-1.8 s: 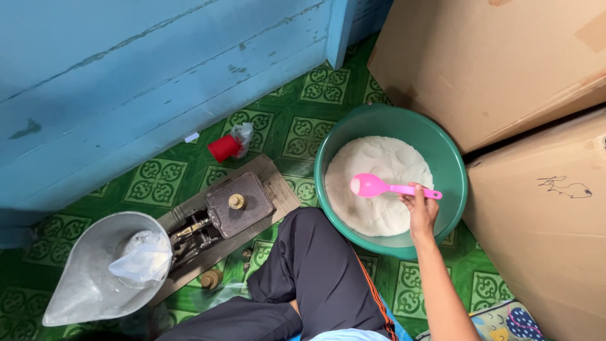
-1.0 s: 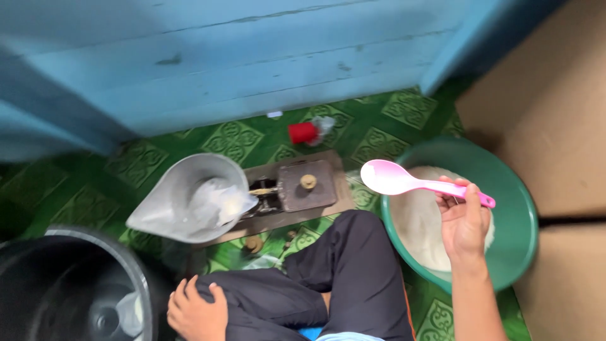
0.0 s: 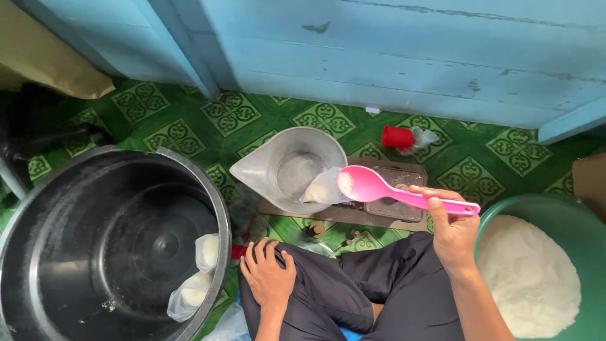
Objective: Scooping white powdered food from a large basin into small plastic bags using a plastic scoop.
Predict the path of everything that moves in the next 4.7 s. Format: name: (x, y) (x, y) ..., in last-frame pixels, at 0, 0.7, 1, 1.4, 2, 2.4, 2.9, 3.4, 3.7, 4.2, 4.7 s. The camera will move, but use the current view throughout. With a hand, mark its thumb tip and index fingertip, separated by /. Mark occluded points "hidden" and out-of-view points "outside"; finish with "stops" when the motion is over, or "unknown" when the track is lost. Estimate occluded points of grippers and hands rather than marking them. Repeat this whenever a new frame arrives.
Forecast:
pink plastic scoop: (398, 194) (393, 199) (447, 192) (548, 248) (517, 278) (529, 282) (565, 302) (544, 256) (465, 220) (384, 197) (351, 210)
right hand: (431, 200)/(425, 193) (409, 213)/(409, 204) (499, 208)/(495, 197) (601, 283)/(593, 273) (526, 288)/(525, 281) (542, 294)/(539, 285) (603, 337)/(595, 324) outside/(589, 273) (520, 237)/(507, 227) (417, 204)/(411, 196) (360, 227)/(356, 218)

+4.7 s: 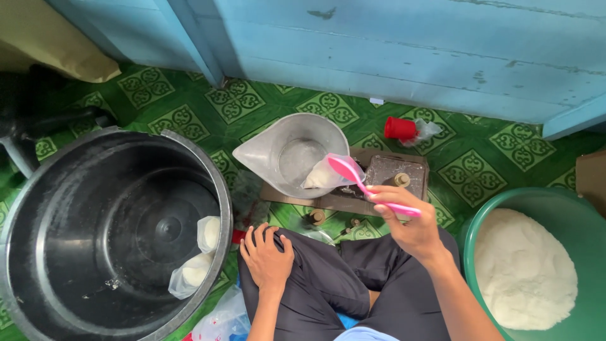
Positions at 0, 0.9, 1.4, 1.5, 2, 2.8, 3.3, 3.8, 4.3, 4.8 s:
pink plastic scoop: (366, 191) (556, 242) (522, 275) (518, 272) (530, 279) (481, 209) (388, 181) (357, 193) (496, 220) (510, 282)
left hand: (281, 239)/(274, 231) (281, 236)/(278, 230) (282, 227)/(280, 222) (282, 227)/(280, 221) (280, 228)/(278, 223) (279, 237)/(272, 229) (270, 239)/(264, 232) (267, 239)/(263, 232) (266, 236)/(262, 230) (268, 229)/(266, 222)
right hand: (376, 209)/(372, 198) (605, 278)/(598, 268) (531, 286)/(532, 278) (523, 280)/(522, 272) (558, 301)/(551, 290) (536, 230)/(525, 218) (425, 191)/(420, 181) (370, 204)/(366, 203) (544, 250)/(538, 238) (522, 295)/(522, 287)

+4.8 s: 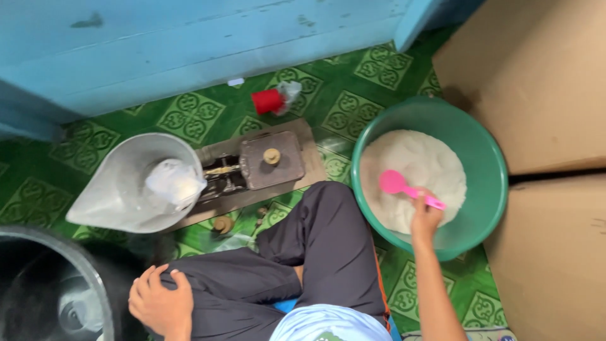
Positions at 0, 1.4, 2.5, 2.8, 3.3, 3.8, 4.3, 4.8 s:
pink plastic scoop: (408, 190) (386, 166) (189, 208) (188, 212) (291, 164) (417, 173) (392, 193) (407, 193)
left hand: (172, 276)/(166, 271) (173, 282)/(166, 278) (167, 292)/(156, 289) (164, 293)/(155, 290) (165, 291)/(156, 287) (167, 284)/(160, 280) (169, 277)/(165, 274) (170, 276)/(165, 272)
right hand: (420, 195)/(418, 189) (428, 170)/(420, 163) (208, 213)/(201, 210) (205, 221)/(196, 215) (329, 164)/(324, 155) (446, 183)/(444, 179) (397, 196)/(396, 190) (427, 199)/(424, 193)

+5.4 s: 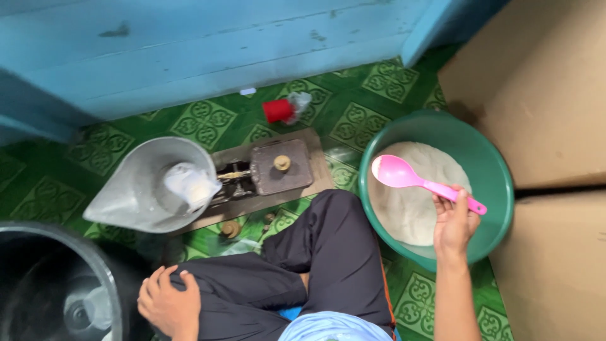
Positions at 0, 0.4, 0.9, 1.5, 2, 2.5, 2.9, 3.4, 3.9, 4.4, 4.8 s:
pink plastic scoop: (424, 184) (343, 168) (231, 181) (189, 217) (277, 173) (408, 186) (393, 204) (408, 202) (418, 195) (306, 187) (217, 191)
left hand: (181, 276)/(174, 272) (178, 285)/(169, 281) (170, 290)/(161, 287) (166, 292)/(157, 289) (167, 292)/(157, 288) (167, 288)/(161, 284) (170, 279)/(166, 276) (175, 276)/(170, 272) (173, 280)/(168, 276) (167, 288)/(158, 285) (160, 295)/(151, 292)
right hand: (461, 193)/(454, 187) (388, 166)/(377, 160) (265, 172)/(258, 166) (208, 229)/(198, 223) (315, 175)/(310, 166) (434, 196)/(433, 191) (402, 207)/(401, 202) (429, 207)/(425, 202) (454, 204)/(447, 198) (349, 184)/(339, 177) (250, 183)/(243, 178)

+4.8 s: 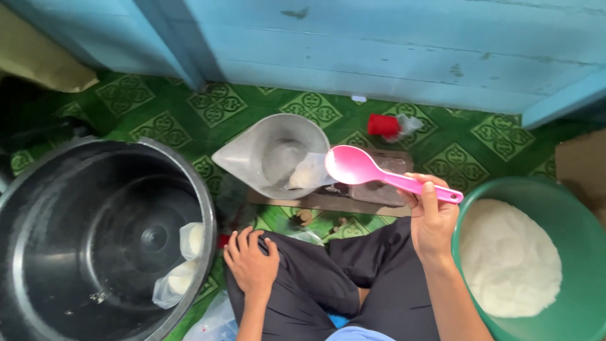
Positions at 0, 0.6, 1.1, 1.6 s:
pink plastic scoop: (385, 177) (374, 185) (506, 223) (481, 257)
left hand: (266, 241)/(259, 235) (263, 241)/(256, 235) (260, 239)/(256, 233) (265, 225)/(263, 220)
right hand: (429, 186)/(420, 176) (395, 198)/(393, 192) (551, 248)/(542, 238) (472, 270)/(472, 262)

